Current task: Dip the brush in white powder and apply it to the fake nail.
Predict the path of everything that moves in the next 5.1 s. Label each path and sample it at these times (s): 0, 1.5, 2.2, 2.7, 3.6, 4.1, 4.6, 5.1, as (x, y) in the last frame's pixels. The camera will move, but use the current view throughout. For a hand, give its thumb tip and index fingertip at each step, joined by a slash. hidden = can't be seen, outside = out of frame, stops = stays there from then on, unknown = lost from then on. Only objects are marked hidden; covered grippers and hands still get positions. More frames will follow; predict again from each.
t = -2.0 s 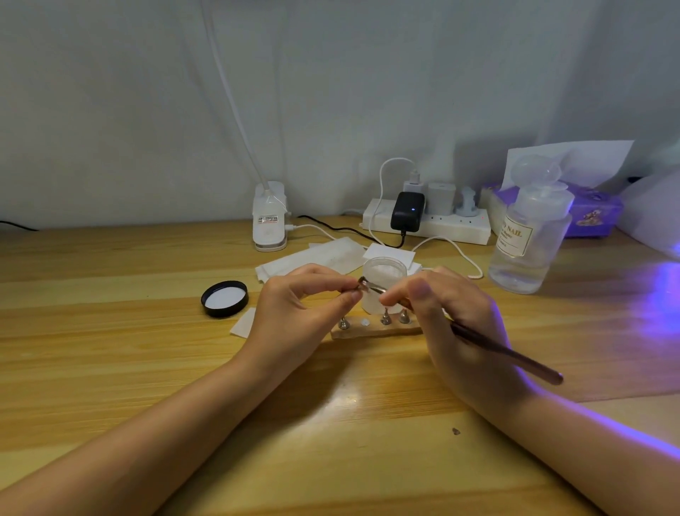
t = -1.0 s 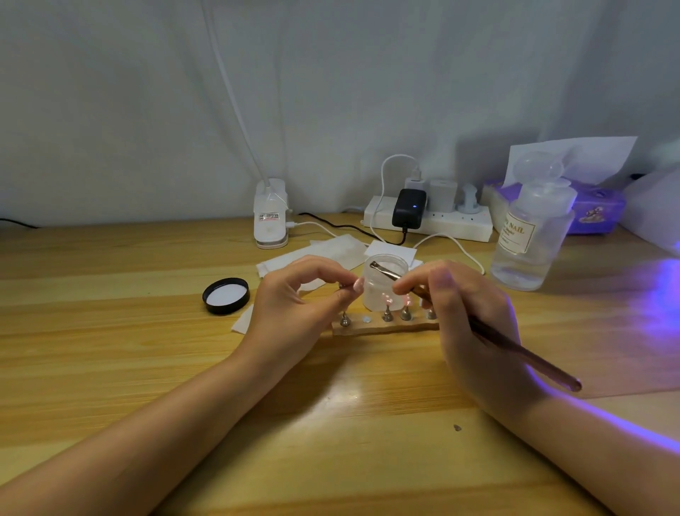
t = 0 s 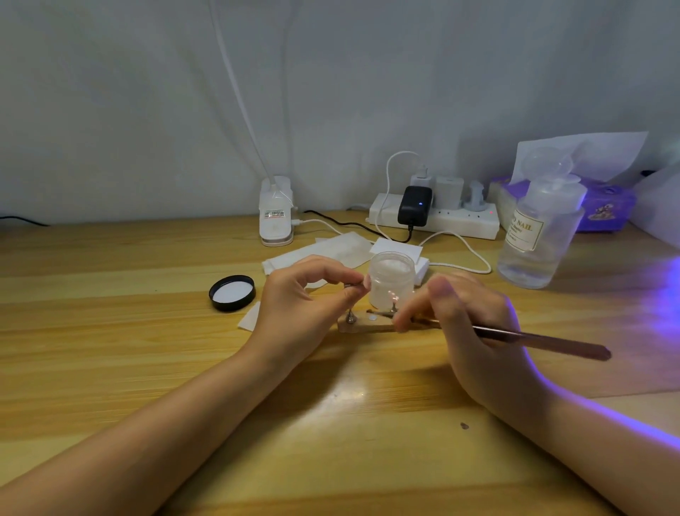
brown-handled nail brush: (489, 333) (472, 324) (480, 331) (469, 330) (483, 336) (473, 322) (472, 328) (481, 317)
left hand: (372, 285)/(371, 278) (375, 284)/(372, 277) (372, 282)/(369, 277) (371, 284)/(368, 276) (375, 283)/(370, 277) (373, 283)/(370, 277) (371, 283)/(369, 277) (365, 280)/(373, 260)
right hand: (442, 270)/(395, 313) (418, 276)/(387, 291) (423, 277)/(390, 301) (413, 277)/(379, 297) (418, 282)/(388, 316) (427, 270)/(387, 292) (419, 273)/(379, 300) (437, 263)/(395, 287)

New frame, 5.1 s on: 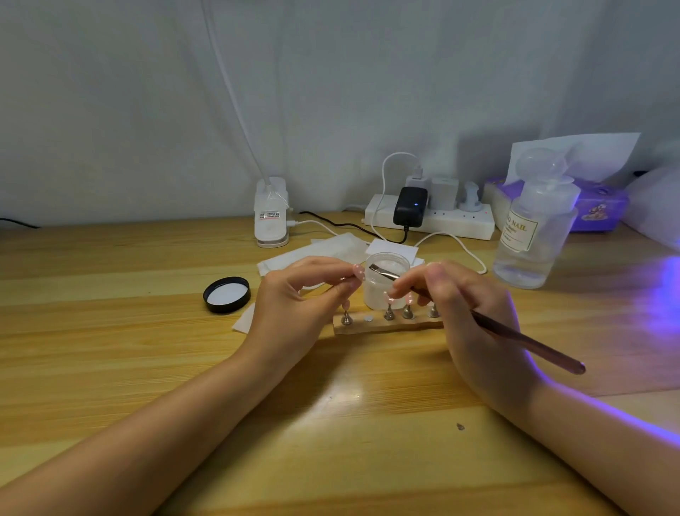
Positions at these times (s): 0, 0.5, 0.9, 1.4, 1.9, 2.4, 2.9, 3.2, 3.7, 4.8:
brown-handled nail brush: (477, 318) (487, 327) (489, 322) (466, 322) (472, 323) (488, 318) (479, 326) (492, 318) (483, 321) (472, 322)
right hand: (433, 264)/(391, 289) (434, 273)/(391, 313) (440, 267)/(392, 308) (422, 268)/(382, 288) (422, 271)/(385, 305) (445, 262)/(400, 303) (436, 265)/(392, 299) (450, 262)/(404, 302) (445, 261)/(397, 292) (434, 268)/(385, 294)

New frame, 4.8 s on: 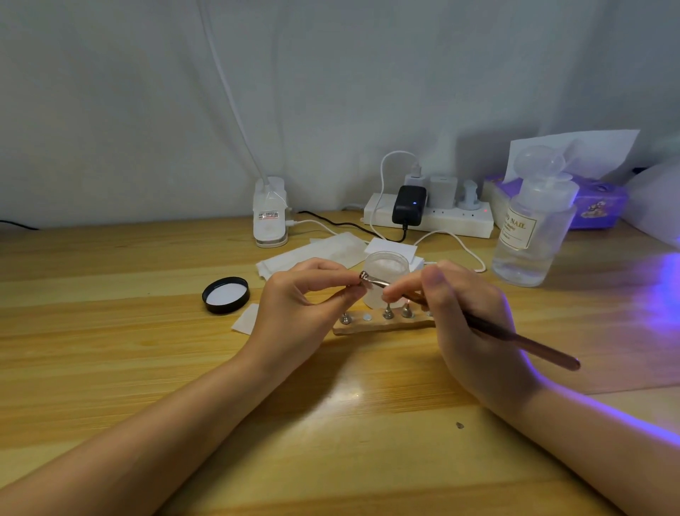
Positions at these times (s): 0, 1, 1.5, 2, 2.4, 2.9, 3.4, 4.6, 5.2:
brown-handled nail brush: (471, 320) (486, 313) (480, 325) (470, 320) (471, 320) (464, 322) (473, 334) (463, 320) (484, 325)
right hand: (432, 266)/(384, 293) (453, 255)/(403, 280) (436, 264)/(390, 303) (426, 263)/(383, 293) (421, 267)/(384, 292) (407, 277)/(379, 289) (406, 283)/(378, 309) (414, 275)/(378, 288) (426, 272)/(386, 301)

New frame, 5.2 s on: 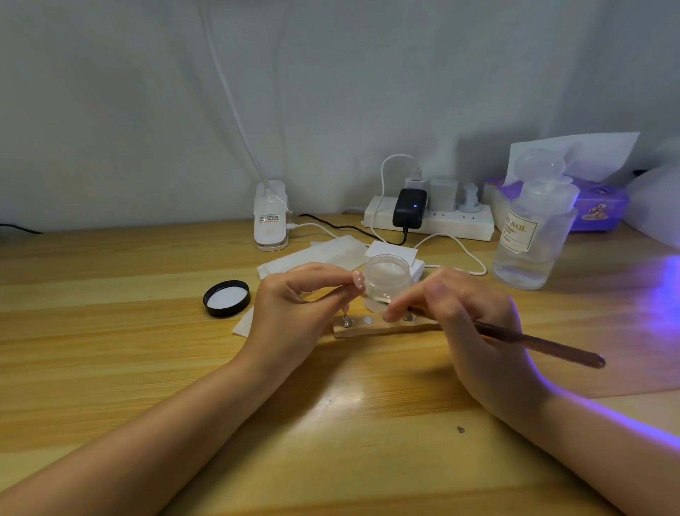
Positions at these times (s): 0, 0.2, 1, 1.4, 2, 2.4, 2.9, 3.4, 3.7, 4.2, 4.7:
brown-handled nail brush: (484, 329) (468, 327) (477, 323) (481, 321) (465, 323) (466, 321) (480, 318) (486, 319) (476, 319) (471, 325) (473, 328)
right hand: (426, 276)/(386, 305) (418, 276)/(379, 296) (437, 266)/(388, 303) (443, 263)/(392, 306) (422, 269)/(380, 292) (426, 268)/(381, 293) (444, 263)/(393, 303) (448, 262)/(394, 304) (437, 266)/(385, 300) (428, 270)/(382, 301) (425, 271)/(382, 304)

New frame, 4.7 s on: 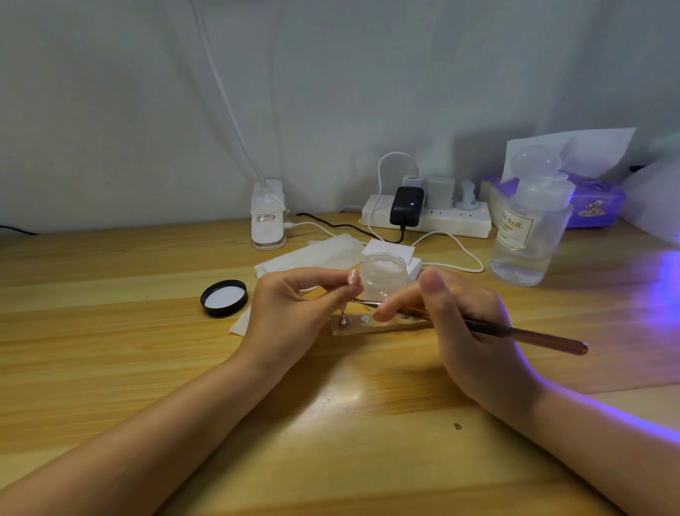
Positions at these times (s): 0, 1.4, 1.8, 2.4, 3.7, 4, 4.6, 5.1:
brown-handled nail brush: (469, 325) (462, 320) (461, 321) (477, 313) (487, 315) (481, 313) (471, 318) (466, 316)
right hand: (420, 269)/(378, 302) (418, 265)/(377, 290) (422, 265)/(378, 291) (433, 258)/(391, 303) (444, 257)/(397, 295) (439, 259)/(392, 301) (431, 260)/(387, 290) (426, 260)/(381, 289)

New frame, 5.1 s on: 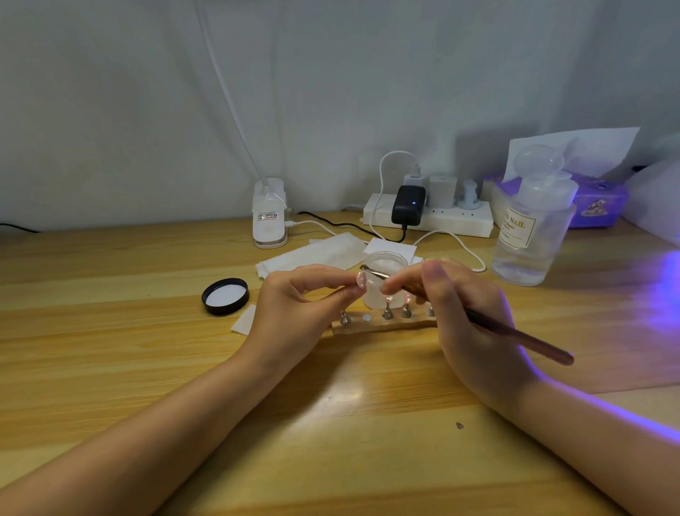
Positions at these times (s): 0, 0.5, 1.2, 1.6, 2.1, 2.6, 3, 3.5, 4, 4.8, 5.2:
brown-handled nail brush: (469, 315) (471, 317) (478, 318) (489, 319) (471, 316) (472, 320) (483, 312) (487, 303) stops
pink fake nail on metal peg: (360, 280) (357, 278) (360, 280) (362, 279) (364, 279) (364, 281) (359, 280) (368, 299) (355, 305) stops
left hand: (367, 289)/(371, 270) (367, 287)/(368, 272) (368, 289)/(370, 273) (370, 289)/(373, 269) (366, 286)/(372, 272) (368, 287)/(373, 269) (370, 283)/(373, 277) (380, 305)/(378, 298) (386, 317)/(377, 290) (391, 316)/(384, 302) (390, 319)/(393, 312)
right hand: (429, 259)/(383, 288) (429, 263)/(383, 293) (438, 261)/(389, 289) (445, 262)/(395, 301) (431, 261)/(385, 287) (425, 265)/(385, 301) (443, 258)/(401, 275) (450, 248)/(408, 264) (441, 250)/(408, 265) stops

